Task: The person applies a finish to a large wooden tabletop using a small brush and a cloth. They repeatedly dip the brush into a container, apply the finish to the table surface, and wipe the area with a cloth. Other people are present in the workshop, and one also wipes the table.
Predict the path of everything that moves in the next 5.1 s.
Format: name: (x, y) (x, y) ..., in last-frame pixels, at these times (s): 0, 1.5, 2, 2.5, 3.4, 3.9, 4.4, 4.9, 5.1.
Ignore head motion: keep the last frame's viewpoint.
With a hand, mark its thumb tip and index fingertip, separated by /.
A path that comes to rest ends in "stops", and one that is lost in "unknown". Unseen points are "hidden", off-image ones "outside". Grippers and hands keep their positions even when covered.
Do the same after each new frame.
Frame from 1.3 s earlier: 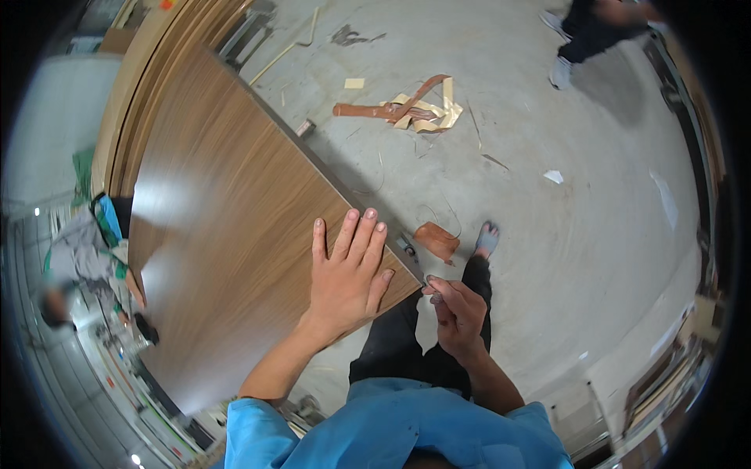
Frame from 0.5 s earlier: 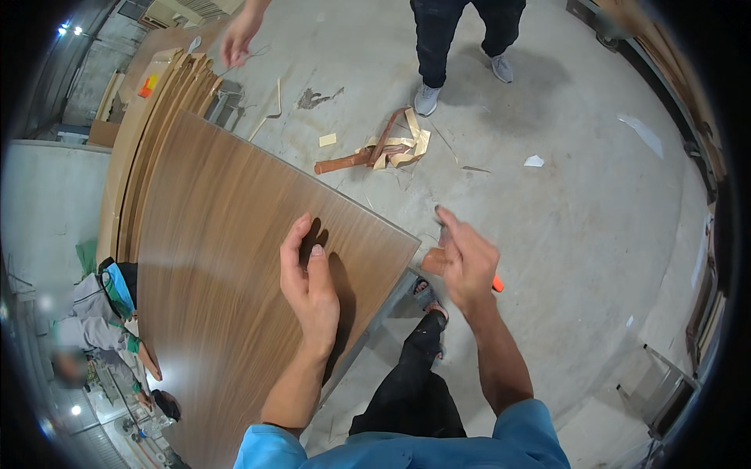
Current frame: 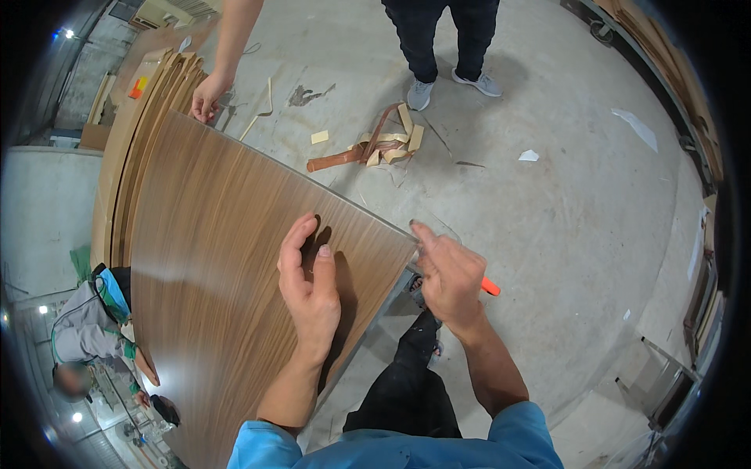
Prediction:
orange utility knife: (485, 284) (459, 181) (453, 158) (426, 150) (521, 218) (497, 234) (504, 217) (542, 207) (548, 216)
left hand: (323, 250)/(313, 222) (340, 271)/(327, 239) (338, 258)/(317, 226) (346, 248)/(307, 222) (419, 269)/(412, 239) (419, 279)/(425, 272) (427, 263)/(396, 246) (225, 147)/(216, 147) (278, 186)/(240, 178)
right hand: (424, 250)/(414, 222) (408, 228)/(378, 222) (440, 231)/(414, 236) (433, 235)/(405, 248) (487, 245)/(475, 242) (486, 230)/(478, 233) (493, 210)/(486, 216) (523, 189)/(517, 195) (526, 195)/(520, 200)

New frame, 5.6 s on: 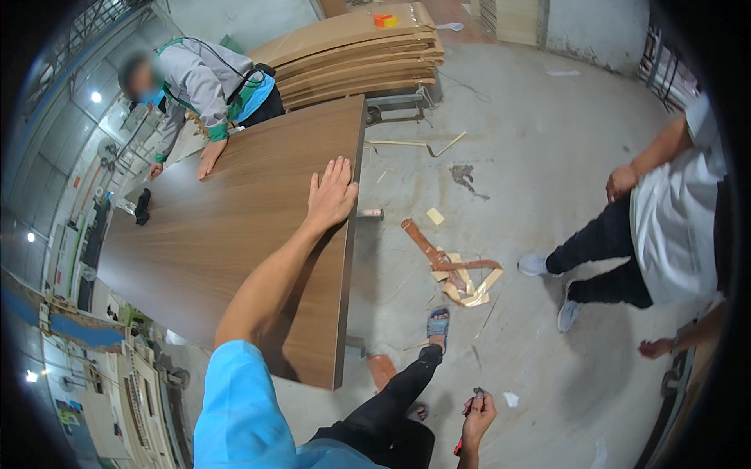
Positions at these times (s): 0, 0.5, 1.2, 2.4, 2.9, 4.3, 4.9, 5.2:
orange utility knife: (467, 422) (482, 317) (411, 128) (403, 367) (510, 443) outside outside outside
left hand: (354, 186)/(345, 162) (358, 93)/(349, 94) (348, 292)/(359, 268) (311, 279)/(301, 255) (355, 423)/(355, 422) (356, 334)/(361, 316) (376, 361)/(384, 347) outside
right hand: (479, 394)/(472, 392) (479, 284)/(472, 285) (375, 127)/(365, 119) (364, 395)/(340, 389) (487, 425)/(491, 430) (480, 442)/(469, 445) outside outside

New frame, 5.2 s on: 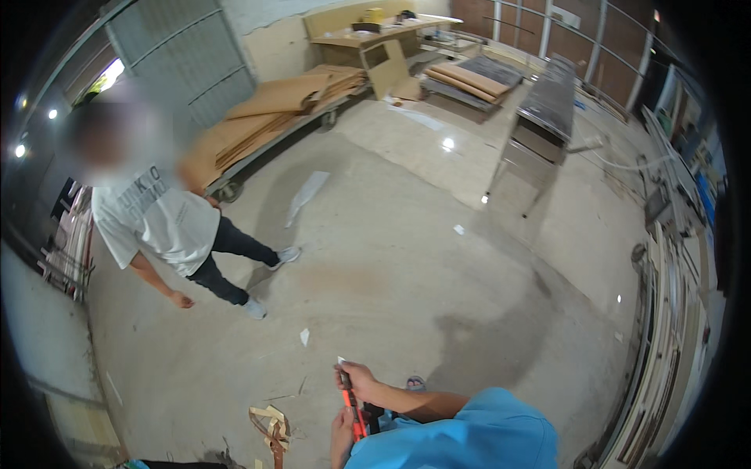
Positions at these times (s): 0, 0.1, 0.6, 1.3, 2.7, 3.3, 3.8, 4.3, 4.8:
orange utility knife: (351, 405) (358, 393) (410, 374) (380, 371) (369, 388) (281, 358) (254, 438) hidden hidden
left hand: (349, 408)/(358, 409) (359, 391)/(365, 397) (408, 371)/(416, 377) (380, 387)/(371, 368) (355, 388)/(364, 388) (281, 341)/(291, 342) (239, 399)/(261, 395) unknown
right hand: (341, 363)/(335, 368) (348, 349)/(340, 355) (411, 334)/(401, 337) (379, 349)/(369, 363) (369, 383)/(364, 382) unknown

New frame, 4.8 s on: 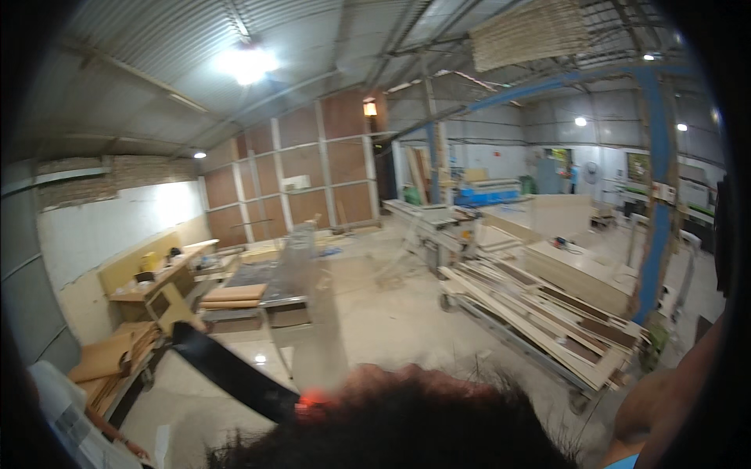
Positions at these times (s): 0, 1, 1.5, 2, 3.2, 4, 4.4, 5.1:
orange utility knife: (303, 406) (553, 237) (616, 326) (624, 348) (689, 284) (676, 321) (660, 310) (660, 310)
left hand: (273, 386)/(326, 415) (554, 201)/(563, 204) (616, 333)/(613, 336) (620, 345)/(618, 350) (683, 292)/(684, 299) (673, 328)/(675, 330) (692, 335)/(691, 341) (700, 341)/(700, 347)
right hand: (510, 307)/(524, 221) (676, 242)/(683, 215) unknown

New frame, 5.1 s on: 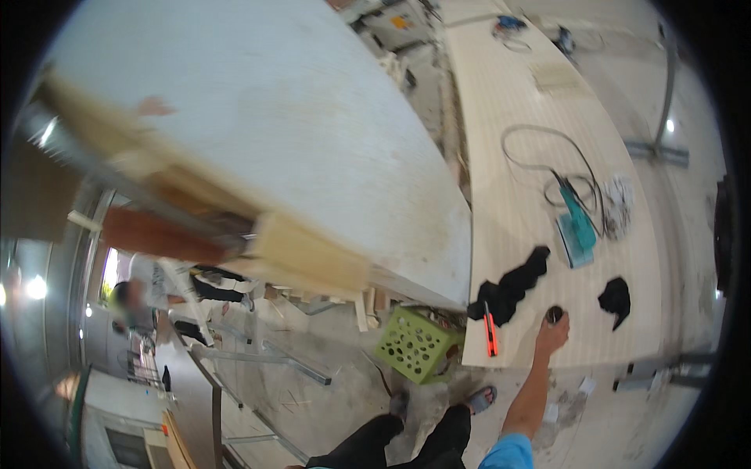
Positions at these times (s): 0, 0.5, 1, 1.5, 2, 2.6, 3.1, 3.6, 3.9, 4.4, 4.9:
small round container of dark finish: (554, 315) (394, 416) outside (196, 449) (187, 428) (186, 442) outside outside outside (192, 439) (183, 438)
small thin brush: hidden hidden (243, 465) (212, 441) (197, 420) (195, 435) (206, 465) outside outside (160, 434) (161, 423)
left hand: (305, 458)/(306, 459) (341, 449)/(342, 439) outside/(238, 453) (230, 449)/(212, 441) (219, 426)/(206, 425) (213, 440)/(203, 437) (211, 468)/(204, 462) outside outside/(202, 464) (209, 444)/(202, 432) (187, 412)/(182, 407)
right hand: (545, 323)/(566, 313) (407, 415)/(418, 392) outside/(227, 453) (212, 445)/(210, 437) (196, 418)/(196, 417) (194, 435)/(196, 434) (206, 467)/(208, 465) outside outside (159, 435)/(162, 435) (161, 423)/(163, 421)

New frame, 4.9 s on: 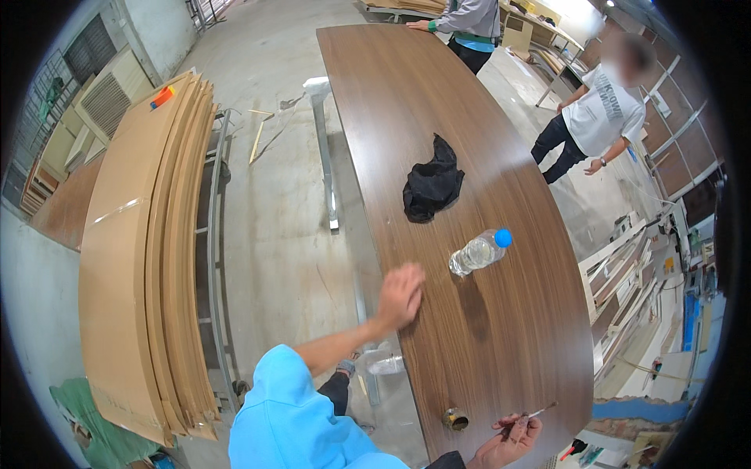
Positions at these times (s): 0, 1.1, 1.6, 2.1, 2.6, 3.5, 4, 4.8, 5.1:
small thin brush: (527, 419) outside outside outside outside outside outside outside outside
black cloth: (432, 183) (330, 382) outside outside outside outside outside (491, 466) (544, 434)
left hand: (417, 293)/(421, 276) (337, 366)/(326, 356) outside outside outside/(482, 466) outside/(490, 465) outside outside/(499, 464) (526, 448)/(543, 439)
right hand: (522, 418)/(526, 413) outside outside outside outside outside outside outside outside

